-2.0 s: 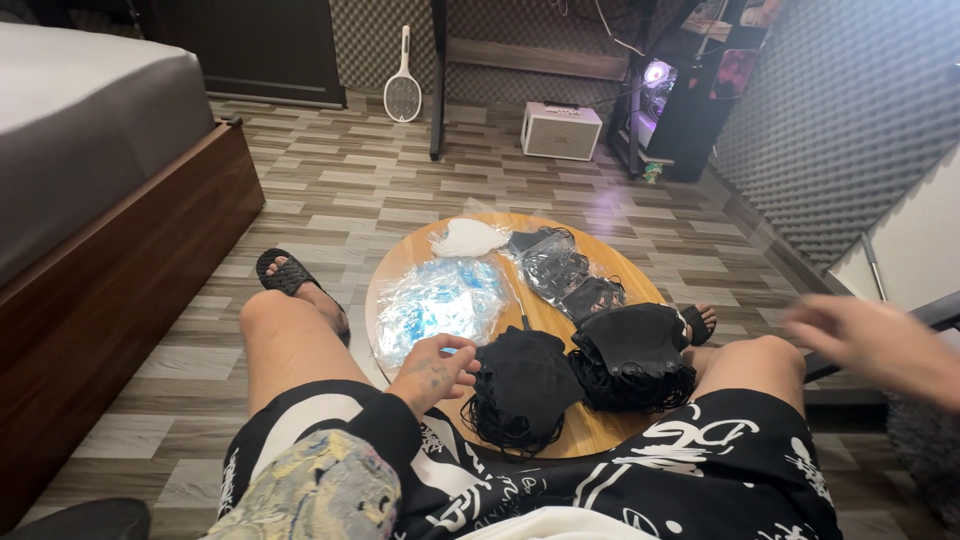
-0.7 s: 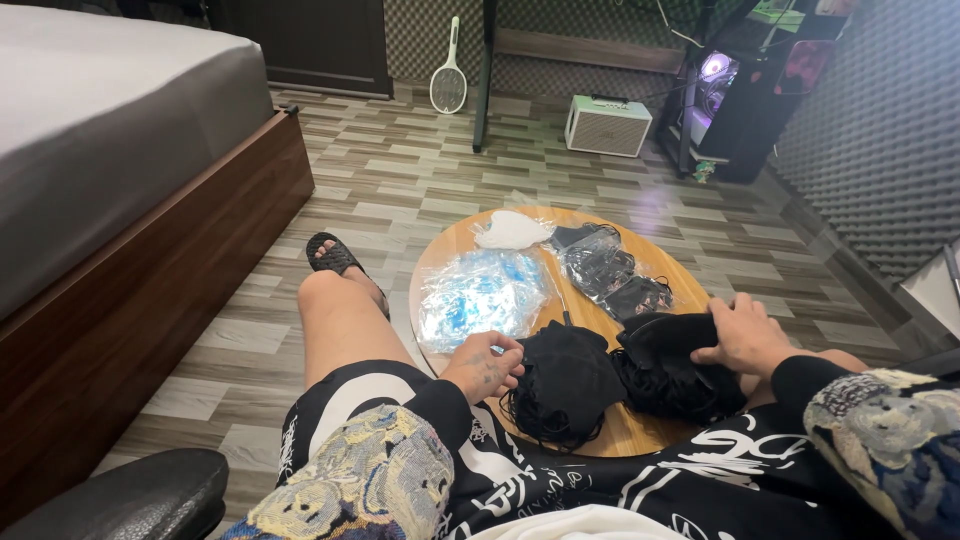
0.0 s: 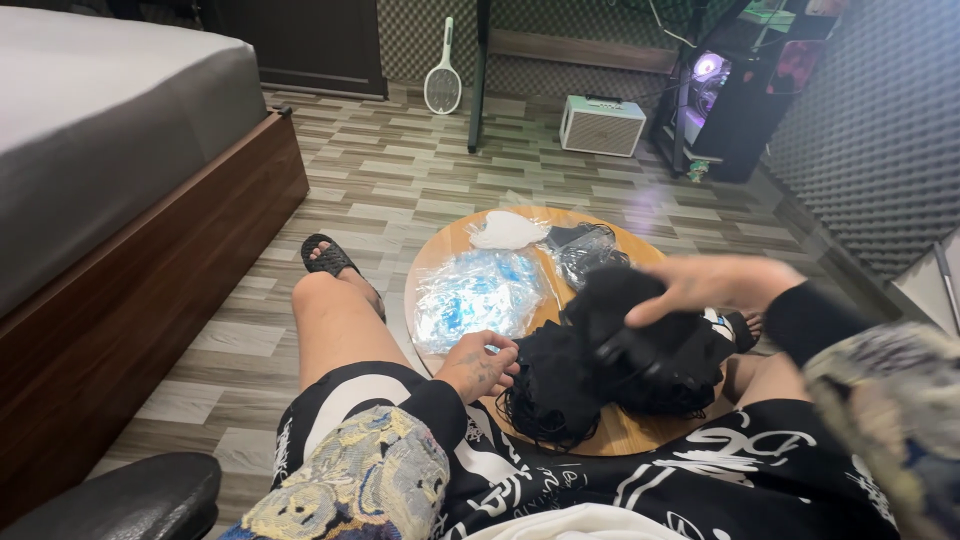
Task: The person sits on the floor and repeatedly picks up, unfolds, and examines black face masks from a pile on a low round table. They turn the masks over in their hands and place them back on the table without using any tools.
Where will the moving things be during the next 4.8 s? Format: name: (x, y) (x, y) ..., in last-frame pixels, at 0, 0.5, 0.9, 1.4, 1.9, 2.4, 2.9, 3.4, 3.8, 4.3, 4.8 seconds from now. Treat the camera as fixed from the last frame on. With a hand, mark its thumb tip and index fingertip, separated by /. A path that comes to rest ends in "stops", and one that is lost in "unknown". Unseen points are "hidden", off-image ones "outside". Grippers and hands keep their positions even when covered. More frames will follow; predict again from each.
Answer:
bunch of black face masks: (622, 318) (554, 360) (559, 398) stops
stack of black face masks: hidden hidden (572, 353) (575, 353) (549, 345) (521, 335) (513, 339) (508, 339) (507, 333) (498, 325) (523, 338)
black face mask: hidden hidden hidden hidden hidden hidden (574, 360) (577, 347) (579, 340) (590, 352) (539, 341)
left hand: (513, 350)/(514, 351) (511, 355)/(513, 354) (518, 354)/(519, 353) (541, 318)/(529, 314) (555, 323)/(553, 328) (508, 308)/(502, 319) (500, 318)/(495, 327) (494, 321)/(486, 325) (498, 314)/(490, 319) (482, 315)/(477, 315) (529, 328)/(530, 320)
right hand: (632, 315)/(636, 292) (568, 368)/(581, 330) (585, 347)/(585, 324) (603, 329)/(595, 320) (566, 320)/(557, 314) (583, 339)/(589, 319) (586, 365)/(604, 333) (595, 349)/(607, 336) (602, 324)/(603, 316) (621, 324)/(617, 323) (563, 323)/(564, 306)

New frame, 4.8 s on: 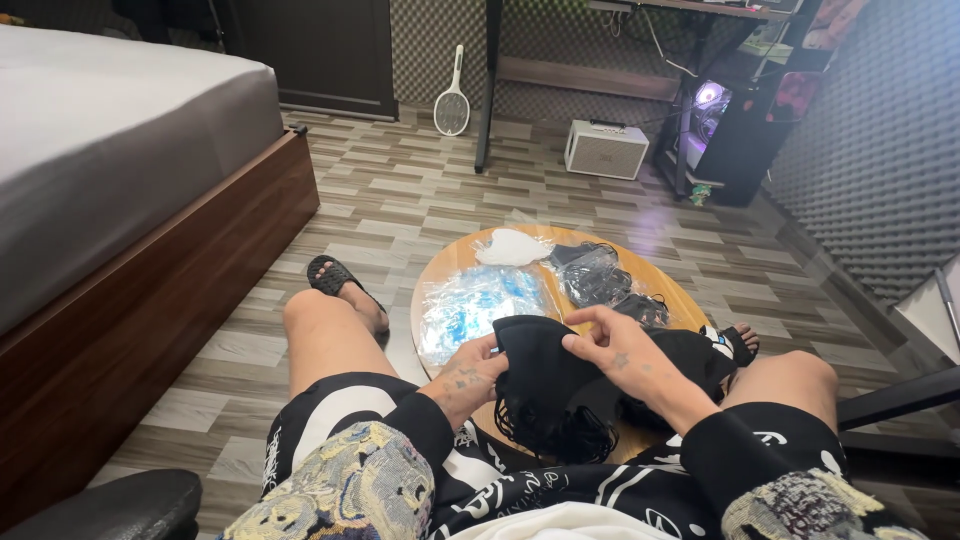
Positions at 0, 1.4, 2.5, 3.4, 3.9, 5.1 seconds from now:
stack of black face masks: (528, 357) (507, 331) (508, 328) (510, 346) (519, 354) (530, 351)
black face mask: hidden (572, 376) (578, 376) (534, 348) (535, 360) (544, 360)
left hand: (534, 347)/(534, 339) (497, 325)/(495, 338) (495, 322)/(495, 333) (526, 332)/(526, 342) (487, 290)/(541, 329) (531, 333)/(531, 335)
right hand: (567, 343)/(568, 326) (572, 331)/(577, 335) (601, 356)/(604, 349) (534, 312)/(541, 306) (532, 320)/(538, 313) (550, 316)/(533, 307)

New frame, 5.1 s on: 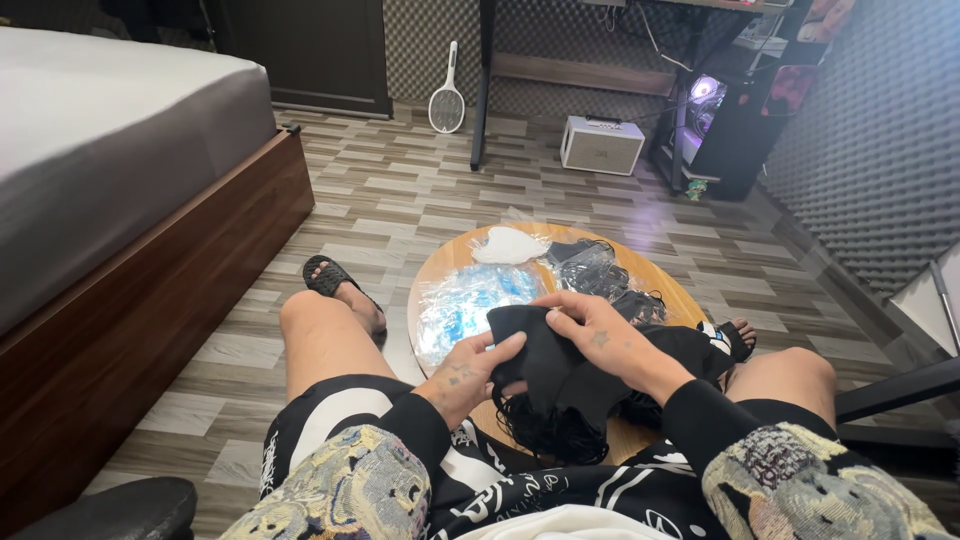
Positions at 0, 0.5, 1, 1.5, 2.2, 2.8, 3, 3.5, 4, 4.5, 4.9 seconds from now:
stack of black face masks: (528, 348) (511, 326) (518, 331) (519, 331) (504, 316) (520, 339) (527, 342) (537, 346) (538, 353) (532, 347) (506, 325)
black face mask: hidden (574, 382) (574, 382) (581, 367) (564, 362) (539, 346) (539, 347) (541, 352) (541, 356) (537, 353) hidden
left hand: (529, 331)/(529, 332) (497, 320)/(495, 325) (498, 324)/(507, 328) (506, 325)/(507, 332) (488, 312)/(491, 320) (529, 330)/(530, 334) (500, 292)/(530, 321) (499, 303)/(517, 307) (496, 301)/(510, 299) (532, 334)/(530, 348) (490, 323)/(487, 338)
right hand: (548, 313)/(531, 304) (588, 364)/(596, 343) (602, 385)/(615, 363) (602, 343)/(601, 334) (585, 329)/(577, 327) (552, 315)/(562, 314) (556, 317)/(564, 309) (559, 312)/(550, 319) (558, 319)/(542, 330) (555, 305)/(547, 323) (578, 375)/(588, 353)

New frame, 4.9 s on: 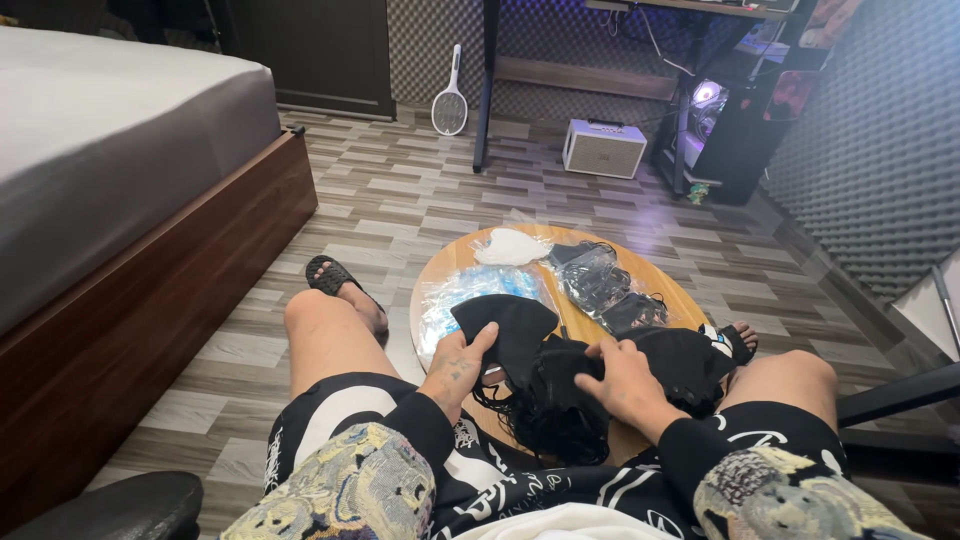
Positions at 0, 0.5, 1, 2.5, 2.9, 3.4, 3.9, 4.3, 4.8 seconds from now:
stack of black face masks: (509, 327) (514, 333) (509, 328) (525, 346) (533, 343) (534, 342) (508, 325) stops
black face mask: (567, 378) (567, 378) (581, 370) (543, 354) (542, 349) (538, 346) hidden hidden hidden
left hand: (492, 325)/(490, 339) (497, 327)/(495, 341) (495, 324)/(490, 340) (512, 295)/(529, 325) (515, 307)/(519, 321) (490, 292)/(507, 294) (506, 319)/(494, 338) (499, 314)/(488, 329) (498, 315)/(485, 330)
right hand: (580, 378)/(590, 355) (594, 381)/(605, 365) (599, 342)/(595, 337) (539, 316)/(550, 307) (550, 309)/(544, 301) (560, 314)/(547, 310) (573, 312)/(571, 318) (590, 387)/(611, 360) (605, 369)/(623, 365)

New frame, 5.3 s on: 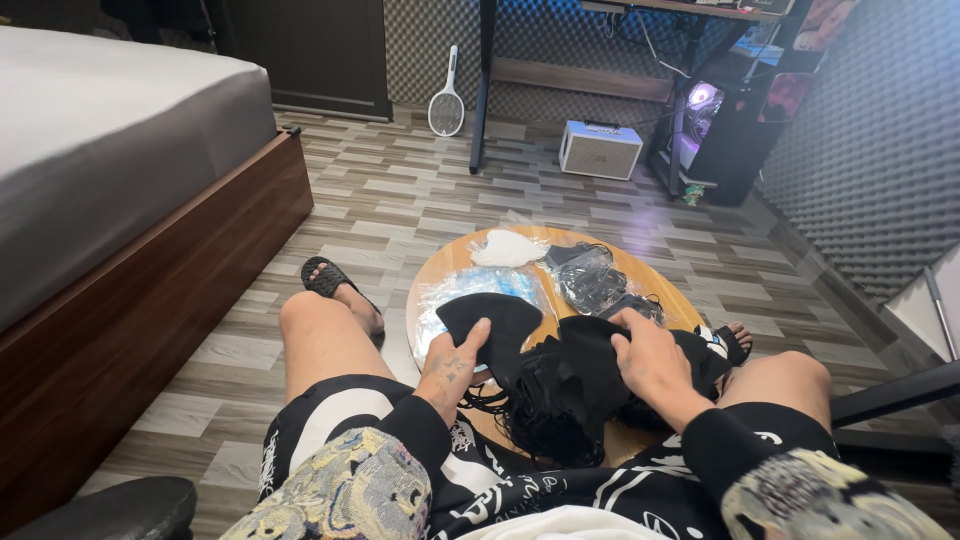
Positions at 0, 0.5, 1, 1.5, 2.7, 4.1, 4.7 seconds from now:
stack of black face masks: (494, 324) (484, 319) (502, 333) (517, 335) (530, 343) (501, 323) (500, 321)
black face mask: (594, 357) (544, 349) (537, 339) (536, 344) (534, 347) hidden hidden
left hand: (490, 314)/(476, 330) (488, 324)/(481, 340) (525, 332)/(523, 350) (517, 316)/(524, 341) (496, 298)/(514, 302) (498, 322)/(494, 338) (494, 321)/(490, 338)
right hand: (615, 338)/(611, 327) (567, 315)/(553, 319) (554, 313)/(554, 293) (543, 305)/(541, 293) (548, 307)/(536, 299) (592, 391)/(611, 365) (593, 348)/(594, 342)

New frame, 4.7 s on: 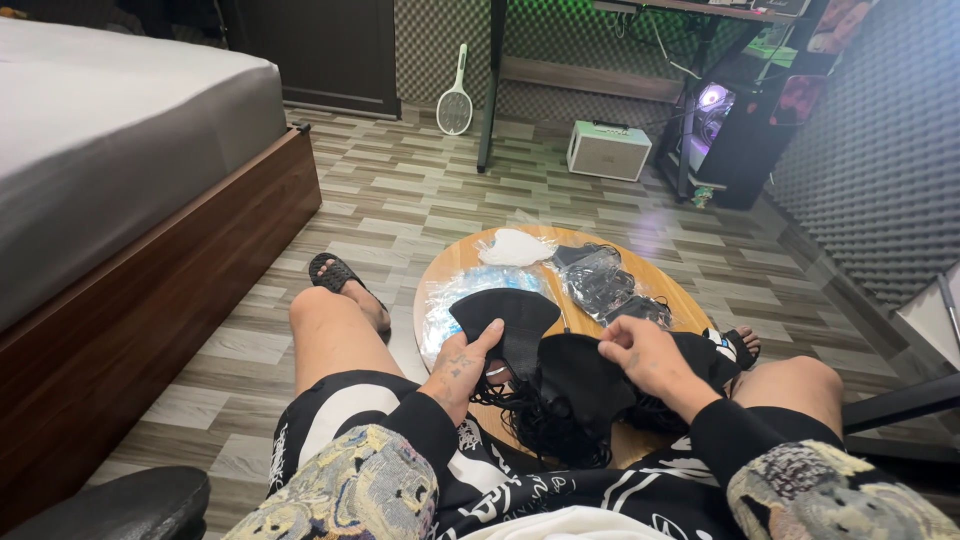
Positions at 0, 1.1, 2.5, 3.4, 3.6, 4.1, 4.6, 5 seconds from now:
stack of black face masks: (509, 320) (512, 329) (534, 339) (514, 320) (515, 319) (515, 319) (514, 318) (499, 315)
black face mask: (582, 372) (530, 329) (538, 345) hidden hidden hidden hidden hidden
black face mask: hidden hidden hidden (575, 378) (575, 378) (583, 377) (586, 370) (594, 342)
left hand: (503, 320)/(498, 337) (527, 339)/(526, 348) (489, 285)/(512, 293) (506, 311)/(509, 328) (506, 310)/(509, 329) (506, 310)/(509, 328) (504, 309)/(506, 326) (490, 309)/(492, 325)
right hand: (601, 349)/(602, 343) (551, 307)/(557, 304) (555, 309)/(543, 308) (592, 391)/(614, 364) (598, 394)/(618, 374) (617, 374)/(625, 368) (623, 345)/(615, 341) (632, 315)/(624, 308)

